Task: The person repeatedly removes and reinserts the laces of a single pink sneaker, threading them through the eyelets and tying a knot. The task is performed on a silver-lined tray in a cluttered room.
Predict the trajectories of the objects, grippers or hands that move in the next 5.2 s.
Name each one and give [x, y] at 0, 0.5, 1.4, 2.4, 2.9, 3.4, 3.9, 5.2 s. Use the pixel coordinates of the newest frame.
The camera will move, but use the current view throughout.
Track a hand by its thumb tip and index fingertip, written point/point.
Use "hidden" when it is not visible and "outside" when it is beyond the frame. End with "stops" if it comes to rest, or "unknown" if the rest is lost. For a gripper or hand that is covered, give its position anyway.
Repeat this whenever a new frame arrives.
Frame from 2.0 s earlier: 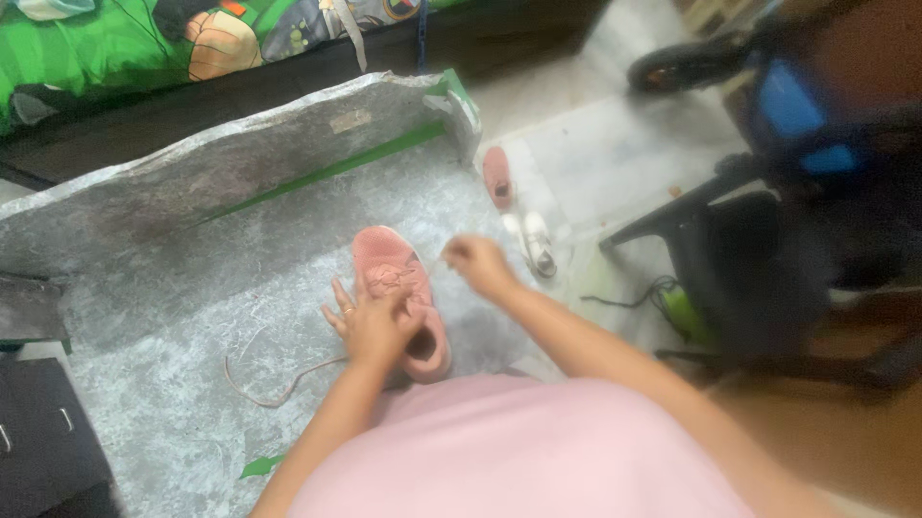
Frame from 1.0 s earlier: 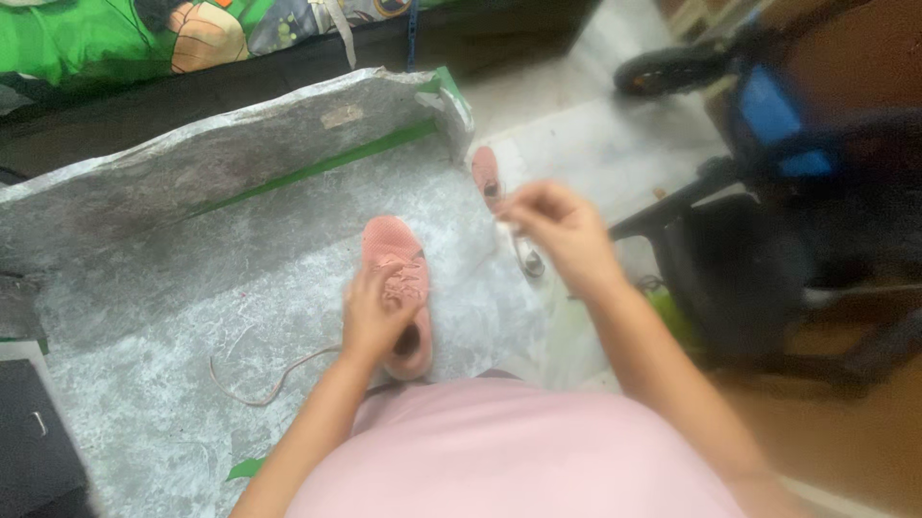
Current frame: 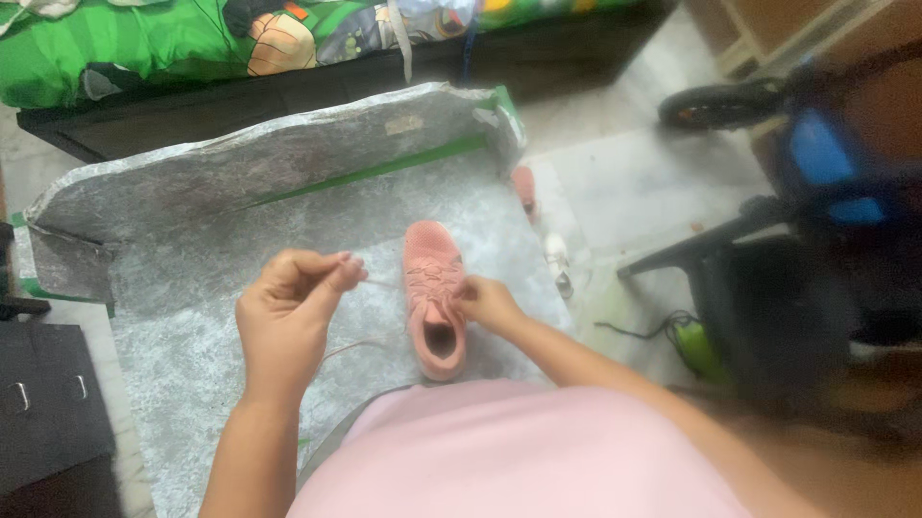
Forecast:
pink sneaker: [434, 299] [439, 302] [437, 287] [437, 285] [439, 286] [437, 293] [440, 295] [414, 304]
pink shoelace: [428, 282] [436, 289] [434, 274] [435, 273] [442, 272] [443, 276] [449, 280] [414, 294]
left hand: [350, 267]/[344, 262] [425, 306]/[430, 297] [452, 299]/[448, 296] [457, 299]/[454, 297] [470, 332]/[452, 274] [462, 345]/[435, 278] [461, 340]/[432, 278] [389, 287]/[376, 269]
right hand: [453, 304]/[457, 296] [462, 310]/[462, 304] [468, 300]/[464, 299] [471, 298]/[468, 294] [509, 257]/[505, 255] [621, 183]/[616, 182] [604, 197]/[597, 192] [572, 203]/[570, 200]

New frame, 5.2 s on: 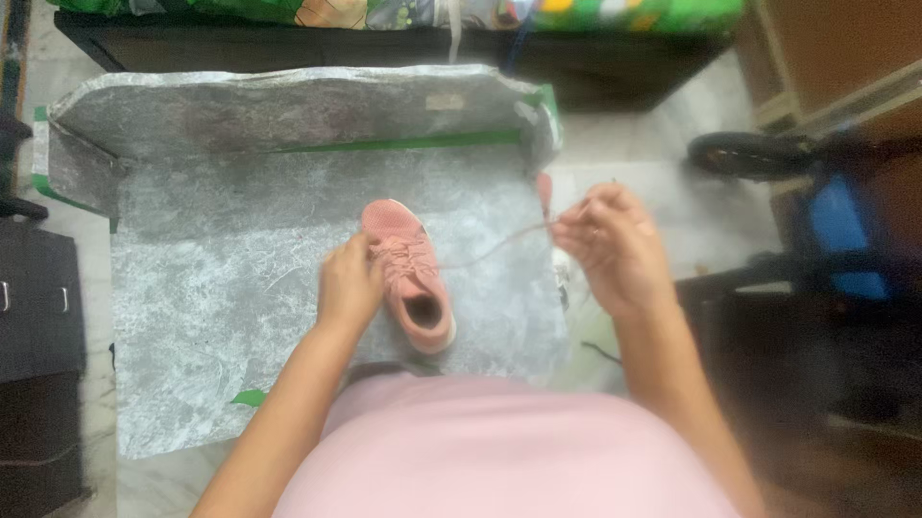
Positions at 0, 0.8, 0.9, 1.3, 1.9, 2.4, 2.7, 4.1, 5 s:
pink shoelace: [412, 263] [399, 265] [401, 264] [402, 265] [399, 262] [397, 262] [396, 262] [374, 319] [398, 287]
left hand: [386, 255]/[377, 234] [397, 299]/[385, 295] [397, 299]/[387, 293] [399, 299]/[390, 297] [398, 303]/[391, 297] [389, 298]/[391, 289] [395, 296]/[393, 290] [224, 394]/[219, 385] [337, 336]/[344, 312]
right hand: [586, 203]/[585, 199] [402, 298]/[406, 290] [404, 302]/[408, 294] [406, 304]/[411, 296] [410, 293]/[412, 292] [404, 289]/[409, 275] [397, 297]/[399, 278] [407, 311]/[399, 278] [443, 335]/[430, 289]

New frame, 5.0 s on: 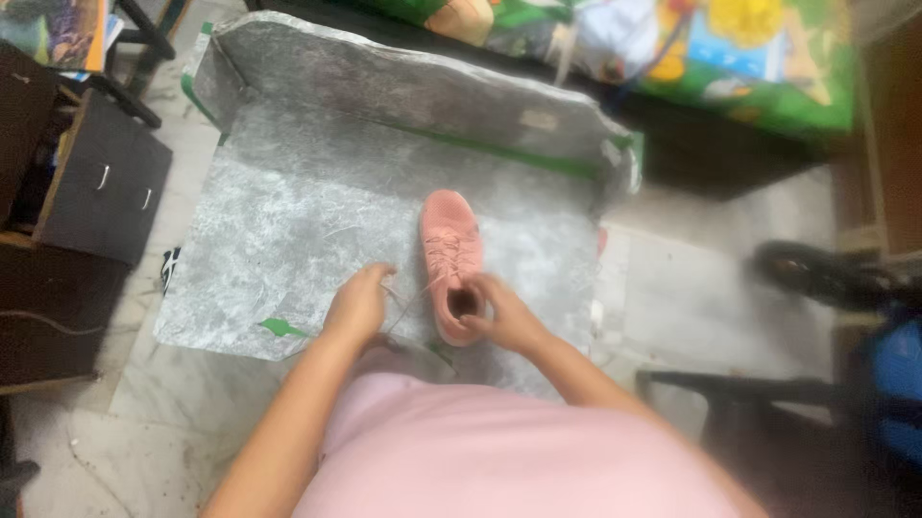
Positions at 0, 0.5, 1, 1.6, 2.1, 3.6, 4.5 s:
left hand: [375, 289]/[387, 271] [384, 278]/[370, 271] [381, 284]/[377, 278] [387, 287]/[376, 274] [408, 261]/[407, 253] [452, 283]/[453, 280] [458, 306]/[417, 236]
right hand: [467, 320]/[469, 276] [470, 313]/[476, 297] [454, 290]/[462, 287] [456, 287]/[466, 287] [461, 283]/[467, 286] [466, 289]/[461, 280] [531, 246]/[528, 245]

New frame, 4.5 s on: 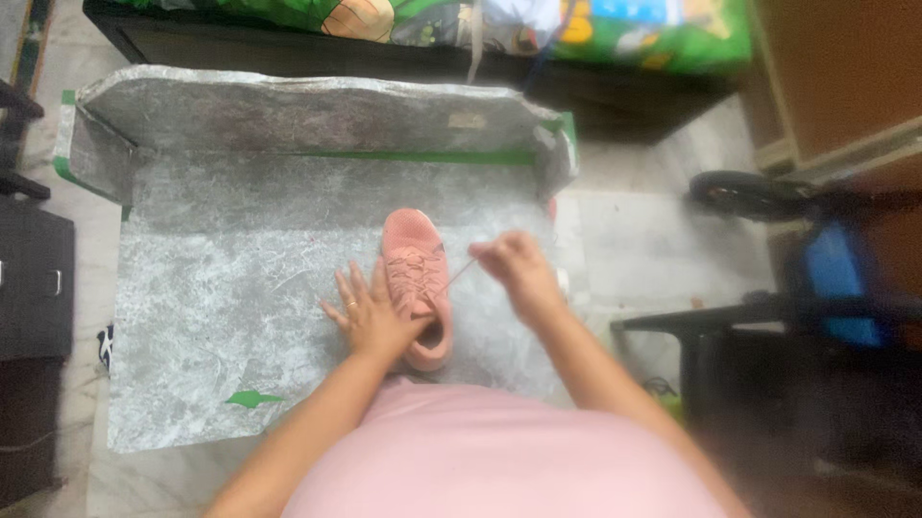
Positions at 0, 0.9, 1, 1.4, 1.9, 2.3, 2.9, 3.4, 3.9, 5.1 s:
pink sneaker: [418, 286] [429, 277] [430, 278] [428, 279] [424, 283] [429, 288] [428, 287] [428, 289] [428, 290] [441, 298]
pink shoelace: [424, 276] [476, 308] [478, 309] [458, 294] [439, 298] [433, 291] [428, 280] [428, 282] [428, 283] [446, 273]
left hand: [437, 323]/[376, 261] [438, 309]/[382, 276] [436, 309]/[381, 274] [417, 310]/[406, 285] [413, 315]/[402, 294] [409, 317]/[401, 300] [416, 319]/[400, 317] [420, 319]/[403, 290] [415, 313]/[403, 289] [464, 255]/[462, 242]
right hand: [498, 248]/[494, 246] [710, 231]/[711, 227] [701, 231]/[703, 221] [627, 241]/[623, 234] [657, 226]/[656, 236] [646, 227]/[644, 223] [467, 306]/[463, 294] [434, 322]/[438, 316] [428, 325]/[428, 318] [461, 251]/[462, 238]

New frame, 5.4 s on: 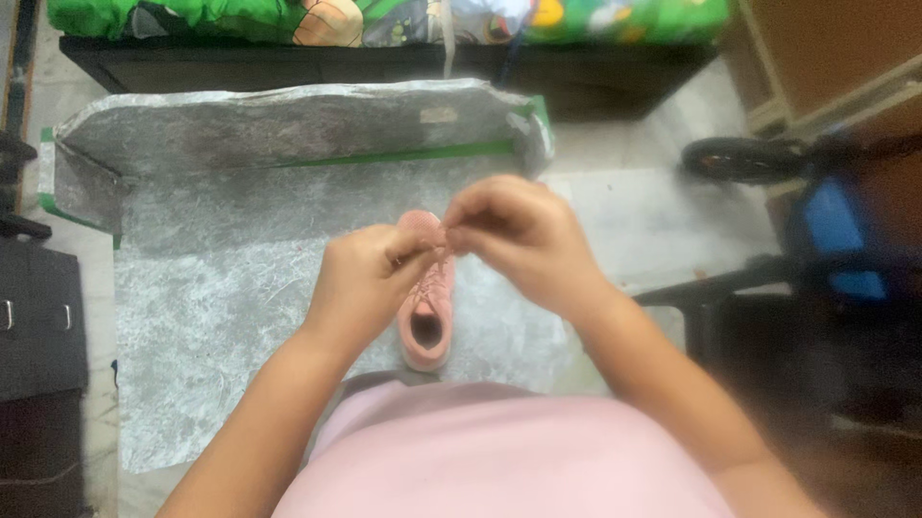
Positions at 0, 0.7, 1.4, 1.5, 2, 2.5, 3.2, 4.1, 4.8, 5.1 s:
pink sneaker: [428, 292] [442, 275] [494, 207] [502, 190] [414, 146] [425, 166] [441, 272] [436, 256] [431, 243] [452, 269]
pink shoelace: [434, 269] [461, 242] [653, 20] [632, 32] [428, 146] [432, 167] [436, 255] [466, 223] [478, 199] [471, 173]
left hand: [438, 254]/[437, 240] [452, 216]/[449, 204] [620, 62]/[612, 33] [602, 77]/[594, 49] [429, 233]/[363, 138] [409, 227]/[366, 173] [404, 259]/[399, 255] [459, 145]/[455, 128] [499, 114]/[495, 106] [490, 59]/[481, 38]
right hand: [456, 237]/[454, 223] [439, 191]/[440, 160] [407, 247]/[470, 208] [418, 238]/[468, 190] [455, 211]/[462, 161] [471, 218]/[472, 176] [456, 280]/[460, 269] [476, 290]/[470, 277] [470, 268]/[467, 255] [493, 281]/[477, 282]

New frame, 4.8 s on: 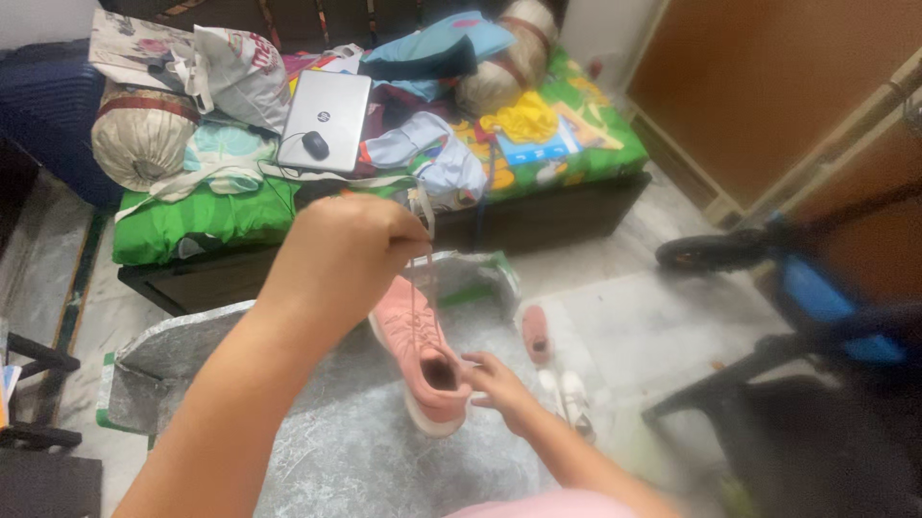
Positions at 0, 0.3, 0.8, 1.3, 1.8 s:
pink sneaker: [418, 350] [407, 356] [398, 339] [406, 359] [453, 386]
pink shoelace: [421, 304] [407, 287] [393, 276] [402, 294] [446, 330]
left hand: [421, 247]/[420, 242] [403, 218]/[396, 208] [383, 203]/[378, 193] [399, 228]/[392, 215] [432, 270]/[432, 262]
right hand: [466, 369]/[464, 359] [492, 378]/[481, 384] [497, 395]/[491, 397] [485, 398]/[479, 401] [476, 402]/[469, 389]

